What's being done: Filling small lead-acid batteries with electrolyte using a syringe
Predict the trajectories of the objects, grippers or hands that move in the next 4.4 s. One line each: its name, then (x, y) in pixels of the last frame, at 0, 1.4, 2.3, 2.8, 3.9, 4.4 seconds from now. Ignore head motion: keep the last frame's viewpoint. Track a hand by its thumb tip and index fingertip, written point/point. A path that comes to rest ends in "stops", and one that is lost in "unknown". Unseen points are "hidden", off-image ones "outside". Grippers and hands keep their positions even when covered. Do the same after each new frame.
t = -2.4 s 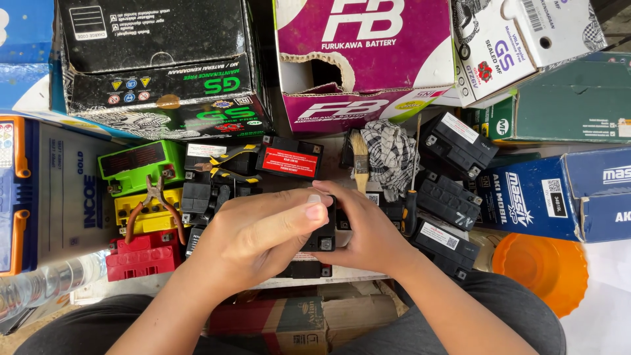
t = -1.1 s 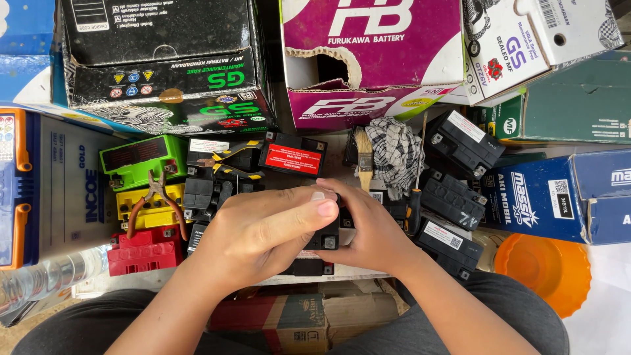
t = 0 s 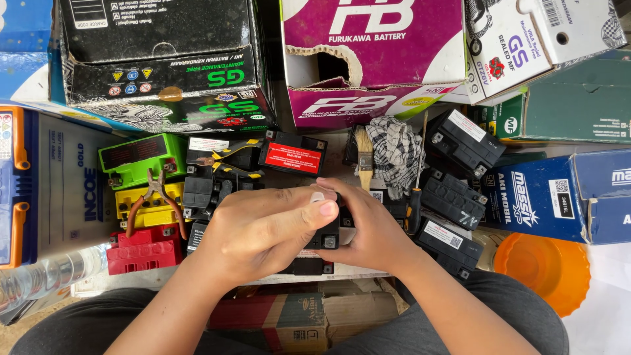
clear plastic syringe: (317, 198) (327, 210) (555, 287) (617, 305) (541, 255) (538, 257)
left hand: (318, 218)/(325, 206) (327, 218)/(319, 201) (554, 312)/(566, 310) (613, 314)/(629, 315) (536, 274)/(530, 264) (537, 273)/(530, 268)
right hand: (312, 251)/(318, 182) (313, 251)/(322, 183) (554, 285)/(570, 272) (597, 300)/(620, 291) (525, 267)/(534, 257) (521, 264)/(531, 253)

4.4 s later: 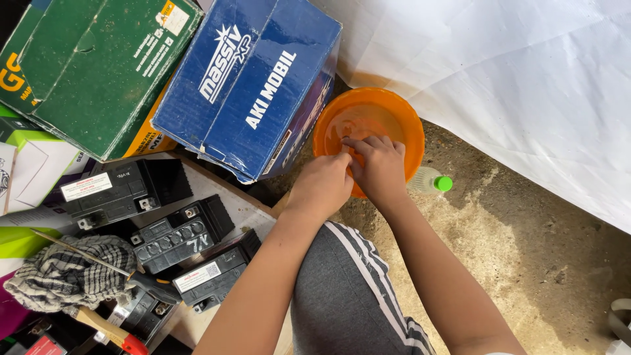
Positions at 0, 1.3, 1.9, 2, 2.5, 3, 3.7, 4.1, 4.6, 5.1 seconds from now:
clear plastic syringe: (346, 147) (207, 287) outside outside outside outside outside outside outside outside
left hand: (342, 176)/(345, 168) (219, 297)/(166, 279) outside outside outside outside outside outside outside outside
right hand: (351, 159)/(346, 143) (219, 287)/(212, 261) outside outside outside outside outside outside outside outside

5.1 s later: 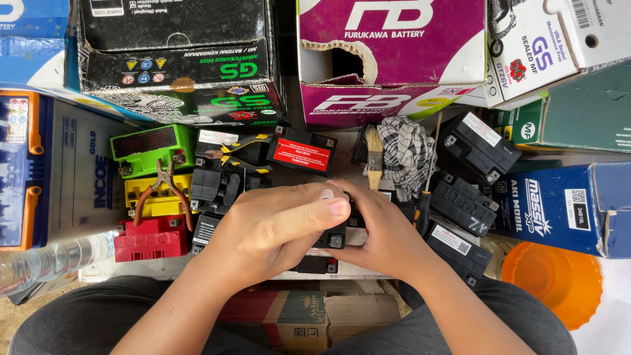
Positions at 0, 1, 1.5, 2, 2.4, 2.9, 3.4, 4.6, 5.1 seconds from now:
clear plastic syringe: (327, 196) (326, 194) (332, 212) (325, 195) (326, 196) (325, 195) (325, 195) (366, 258) (565, 312)
left hand: (327, 214)/(338, 206) (327, 214)/(333, 200) (328, 214)/(340, 191) (323, 215)/(332, 205) (325, 216)/(332, 204) (323, 215)/(332, 203) (325, 214)/(333, 204) (364, 267)/(379, 266) (559, 326)/(585, 328)
right hand: (321, 253)/(334, 183) (323, 252)/(333, 184) (319, 254)/(333, 189) (323, 251)/(331, 184) (322, 251)/(330, 185) (321, 252)/(331, 184) (322, 252)/(330, 184) (370, 269)/(395, 186) (549, 298)/(549, 282)

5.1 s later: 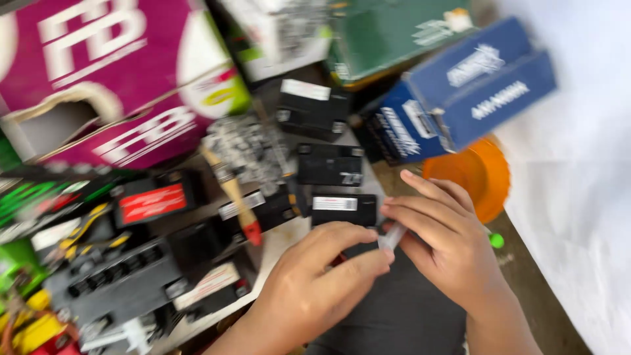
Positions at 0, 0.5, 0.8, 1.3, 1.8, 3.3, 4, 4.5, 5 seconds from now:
clear plastic syringe: (391, 238) (486, 182) (464, 165) (445, 168) (445, 174) (353, 274) (11, 324) (25, 282) (28, 284)
left hand: (373, 262)/(387, 254) (468, 199)/(477, 193) (458, 190)/(461, 183) (442, 188)/(435, 186) (449, 192)/(442, 189) (337, 287)/(360, 263) (72, 333)/outside (67, 288)/outside (69, 289)/outside
right hand: (394, 224)/(385, 211) (469, 200)/(477, 180) (455, 185)/(459, 169) (436, 188)/(440, 173) (438, 185)/(441, 171) (339, 294)/(342, 276) (185, 311)/(141, 202) (189, 289)/(164, 221) (199, 288)/(179, 216)

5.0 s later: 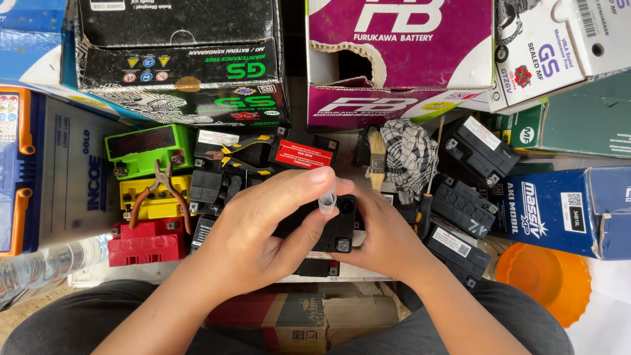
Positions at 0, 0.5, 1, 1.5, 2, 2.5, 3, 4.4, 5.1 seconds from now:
clear plastic syringe: (326, 195) (333, 207) (340, 197) (338, 198) (339, 197) (326, 202) (335, 203) (350, 204) (347, 211)
left hand: (326, 212)/(329, 176) (331, 214)/(346, 182) (331, 217)/(356, 205) (331, 219)/(351, 207) (334, 218)/(355, 206) (325, 216)/(314, 195) (335, 219)/(336, 185) (342, 224)/(360, 212) (350, 232)/(365, 200)

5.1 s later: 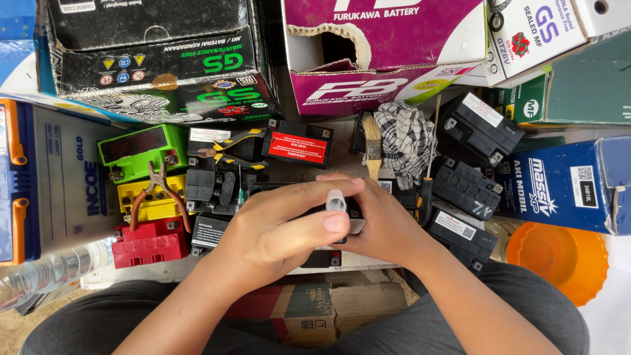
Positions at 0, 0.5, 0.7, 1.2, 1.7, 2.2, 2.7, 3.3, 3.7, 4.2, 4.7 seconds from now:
clear plastic syringe: (335, 202) (335, 203) (337, 198) (338, 203) (347, 199) (346, 193) (344, 193) (346, 212) (307, 184) (322, 190) (324, 194)
left hand: (338, 224)/(354, 189) (337, 223)/(357, 193) (335, 219)/(351, 204) (343, 225)/(359, 197) (336, 216)/(363, 214) (341, 214)/(354, 203) (341, 216)/(352, 203) (341, 216)/(343, 200) (314, 191)/(307, 152) (320, 200)/(330, 167) (321, 200)/(332, 170)

